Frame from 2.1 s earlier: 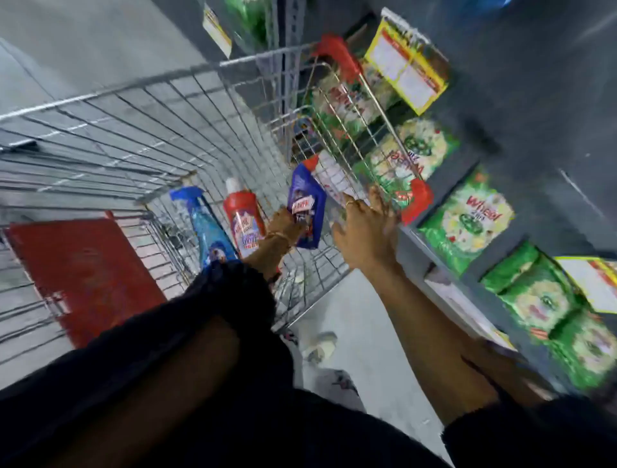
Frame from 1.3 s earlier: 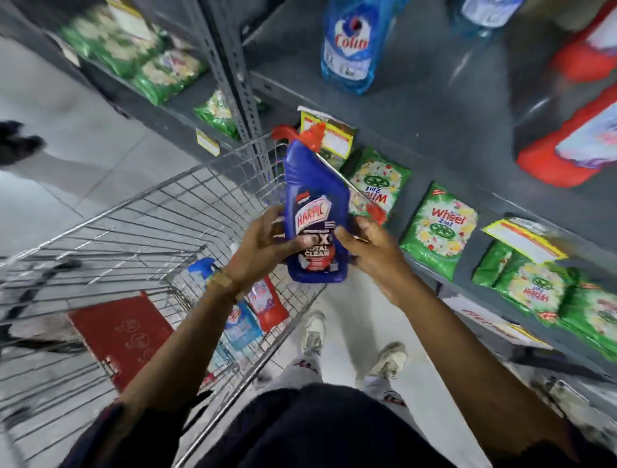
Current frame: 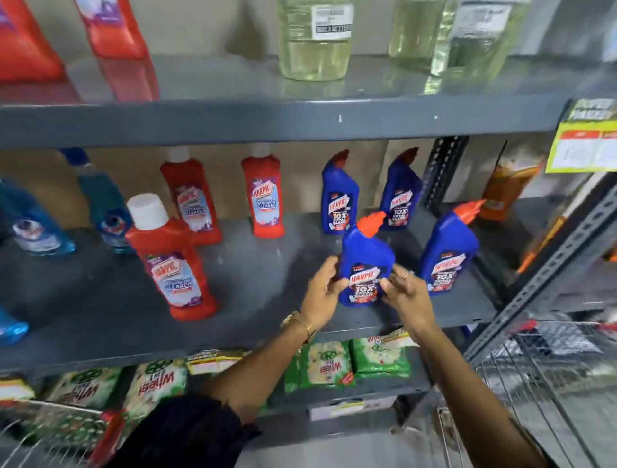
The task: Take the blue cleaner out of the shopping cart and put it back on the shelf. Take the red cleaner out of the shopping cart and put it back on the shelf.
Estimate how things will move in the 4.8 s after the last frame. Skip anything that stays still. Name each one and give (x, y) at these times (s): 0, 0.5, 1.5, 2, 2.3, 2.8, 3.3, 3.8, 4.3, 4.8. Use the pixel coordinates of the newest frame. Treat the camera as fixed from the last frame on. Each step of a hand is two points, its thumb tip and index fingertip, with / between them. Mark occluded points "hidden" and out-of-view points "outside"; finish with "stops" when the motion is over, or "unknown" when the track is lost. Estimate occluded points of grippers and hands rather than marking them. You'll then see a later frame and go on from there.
red Harpic bathroom cleaner bottle: hidden hidden outside outside outside outside (190, 346) (271, 256) stops
left hand: (346, 280)/(346, 264) (350, 272)/(345, 259) outside outside outside outside (175, 366)/(186, 350) (257, 275)/(261, 262) (251, 288)/(241, 269) outside
right hand: (380, 282)/(378, 264) (378, 272)/(377, 253) outside outside outside outside (225, 363)/(206, 364) (289, 273)/(285, 261) (312, 277)/(313, 272) outside

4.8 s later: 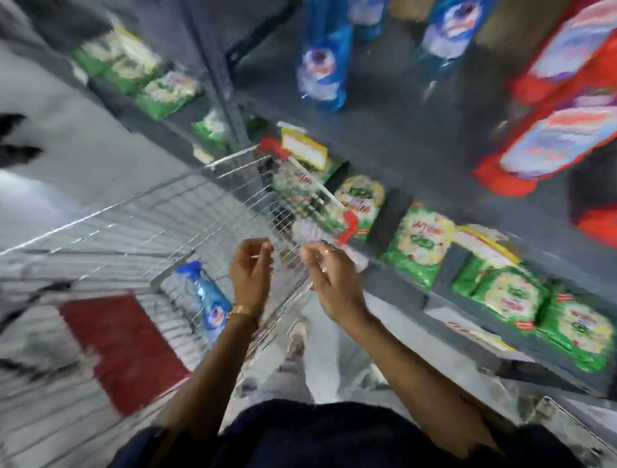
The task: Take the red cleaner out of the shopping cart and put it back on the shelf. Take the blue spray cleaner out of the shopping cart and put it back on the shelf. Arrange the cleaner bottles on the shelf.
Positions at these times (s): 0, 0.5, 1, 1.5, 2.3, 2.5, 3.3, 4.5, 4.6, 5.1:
red Harpic bathroom cleaner bottle: (601, 226) (601, 226) (601, 226) (601, 226) (601, 226) (601, 226) (601, 226) outside outside outside
blue Colin spray bottle: (209, 301) (201, 304) (209, 299) (280, 184) (454, 60) (449, 59) (431, 64) (418, 61) (421, 61) (434, 61)
left hand: (267, 246)/(270, 245) (213, 317)/(209, 320) (232, 299)/(227, 309) (278, 239)/(273, 214) (407, 112)/(417, 85) (406, 104)/(413, 76) (392, 106)/(398, 80) (429, 145)/(373, 91) (437, 145)/(373, 90) outside
right hand: (306, 251)/(301, 254) (253, 283)/(267, 278) (252, 279)/(261, 279) (304, 224)/(298, 215) (443, 121)/(450, 95) (436, 112)/(449, 86) (469, 187)/(476, 172) outside outside outside

